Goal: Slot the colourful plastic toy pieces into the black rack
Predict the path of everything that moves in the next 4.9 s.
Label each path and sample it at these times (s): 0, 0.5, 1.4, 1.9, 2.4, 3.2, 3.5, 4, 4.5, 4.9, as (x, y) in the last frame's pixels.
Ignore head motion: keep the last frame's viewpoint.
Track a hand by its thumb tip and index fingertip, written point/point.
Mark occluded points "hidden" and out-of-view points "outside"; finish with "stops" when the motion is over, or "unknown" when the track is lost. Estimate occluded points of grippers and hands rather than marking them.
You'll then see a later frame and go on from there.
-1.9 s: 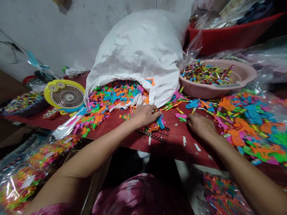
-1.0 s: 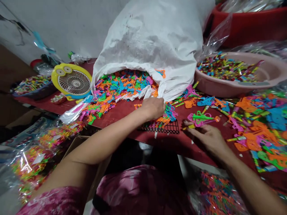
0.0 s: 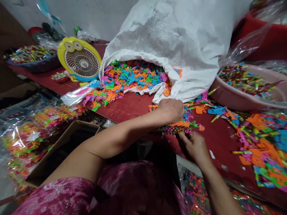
black plastic rack: (167, 130) (165, 131) (186, 131) (181, 127) (183, 127) (172, 131) (169, 130) (167, 129) stops
orange and pink toy piece: hidden hidden (259, 146) (249, 144) (235, 142) (181, 122) (192, 126) (183, 123) (180, 124) (176, 128)
left hand: (182, 108)/(177, 108) (199, 128)/(198, 123) (194, 126)/(192, 105) (179, 121)/(194, 106) (189, 121)/(190, 103) (182, 125)/(184, 114) (178, 120)/(182, 114) stops
right hand: (179, 132)/(186, 141) (179, 132)/(180, 135) (252, 155)/(249, 155) (235, 148)/(248, 153) (236, 151)/(238, 146) (186, 128)/(187, 127) (186, 127)/(184, 126) (176, 126)/(174, 124) (174, 127)/(171, 127) (173, 129)/(169, 130)

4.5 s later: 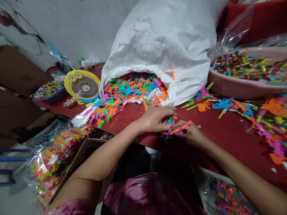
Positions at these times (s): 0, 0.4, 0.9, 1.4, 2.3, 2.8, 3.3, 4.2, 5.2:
black plastic rack: (163, 136) (165, 136) (164, 136) (164, 137) (158, 136) (162, 137) (170, 132) (172, 128) (175, 128)
orange and pink toy piece: (180, 128) (177, 132) (175, 131) (179, 127) (174, 131) (171, 129) (180, 118) hidden hidden
green and blue toy piece: hidden hidden hidden hidden hidden hidden hidden (261, 127) (195, 129)
left hand: (173, 126)/(177, 117) (174, 127)/(177, 118) (177, 130)/(182, 116) (176, 131)/(179, 122) (175, 124)/(179, 120) (174, 123)/(178, 115) (179, 109)/(176, 102) (173, 107)/(162, 106) (184, 116)/(177, 103)
right hand: (174, 132)/(173, 132) (175, 134)/(171, 135) (175, 133)/(174, 136) (177, 137)/(172, 137) (172, 132)/(172, 134) (172, 136)/(170, 133) outside (259, 135)/(264, 133) (205, 131)/(202, 125)

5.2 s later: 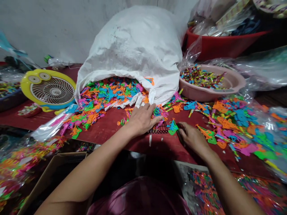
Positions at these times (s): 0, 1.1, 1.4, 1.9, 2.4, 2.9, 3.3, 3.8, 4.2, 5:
green and blue toy piece: (173, 127) (180, 127) (174, 129) (170, 126) (166, 122) (167, 122) (166, 122) hidden hidden hidden
left hand: (163, 117)/(157, 105) (163, 117)/(156, 105) (163, 117)/(157, 105) (164, 116)/(155, 105) (164, 116)/(155, 107) (164, 115)/(154, 107) (164, 114)/(154, 108) (166, 121)/(165, 119) (161, 118)/(162, 120) (159, 122)/(157, 112)
right hand: (180, 128)/(178, 124) (171, 130)/(172, 136) (166, 131)/(167, 133) (162, 130)/(166, 137) (160, 129)/(164, 131) (159, 128)/(164, 131) (159, 129)/(164, 134) (159, 131)/(160, 133) (159, 130)/(160, 133) (208, 132)/(209, 131)

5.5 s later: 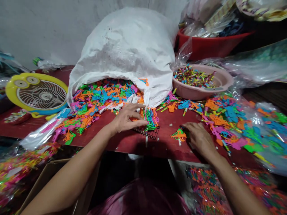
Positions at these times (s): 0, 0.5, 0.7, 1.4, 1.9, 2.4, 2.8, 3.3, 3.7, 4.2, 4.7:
black plastic rack: (147, 131) (147, 130) (145, 130) (140, 132) (140, 135) (139, 135) (138, 134) (137, 132) (136, 132) (136, 133) (137, 139)
green and orange toy piece: (179, 135) (179, 129) (174, 122) (170, 134) (163, 133) (162, 134) (158, 135) (155, 137) (154, 135) (155, 135) (151, 137)
left hand: (146, 122)/(145, 122) (142, 111)/(146, 105) (140, 111)/(146, 108) (139, 111)/(145, 114) (137, 111)/(145, 112) (138, 111)/(146, 112) (138, 112)/(146, 112) (138, 111)/(147, 113) (138, 111)/(147, 113) (142, 111)/(149, 110) (157, 133)/(152, 132)
right hand: (190, 131)/(181, 126) (178, 128)/(176, 128) (168, 130)/(166, 126) (161, 133)/(158, 132) (156, 136)/(154, 133) (155, 136)/(152, 134) (154, 136)/(152, 137) (154, 136)/(151, 136) (156, 136)/(152, 135) (153, 136)/(152, 135) (153, 136)/(152, 138)

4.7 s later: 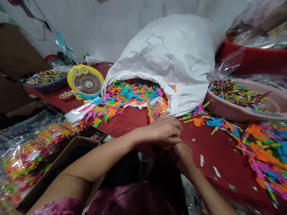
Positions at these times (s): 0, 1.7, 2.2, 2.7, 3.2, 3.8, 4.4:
black plastic rack: (158, 143) (160, 139) (165, 138) (164, 137) (167, 141) stops
green and orange toy piece: (170, 146) hidden (201, 151) (202, 143) (200, 147) (192, 143) (183, 137)
left hand: (182, 144)/(175, 141) (168, 124)/(173, 118) (171, 117)/(170, 114) (175, 117)/(172, 110) (173, 119)/(167, 118) (171, 119)/(168, 119) (171, 119)/(170, 117)

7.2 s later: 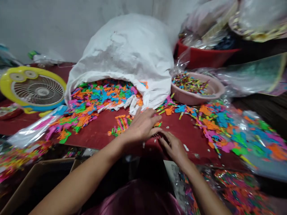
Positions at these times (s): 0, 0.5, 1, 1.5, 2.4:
black plastic rack: (155, 136) (148, 133) (148, 132) (143, 134) (140, 135)
green and orange toy piece: (157, 125) (153, 128) (153, 128) (144, 137) (141, 138)
orange and pink toy piece: (214, 139) (214, 139) (210, 133) (164, 123) (156, 130)
left hand: (161, 129)/(159, 120) (146, 129)/(149, 123) (147, 117)/(147, 108) (135, 119)/(148, 117) (135, 114)/(146, 117)
right hand: (163, 137)/(161, 133) (216, 150)/(216, 149) (194, 137)/(193, 133) (156, 131)/(155, 127) (153, 134)/(149, 136)

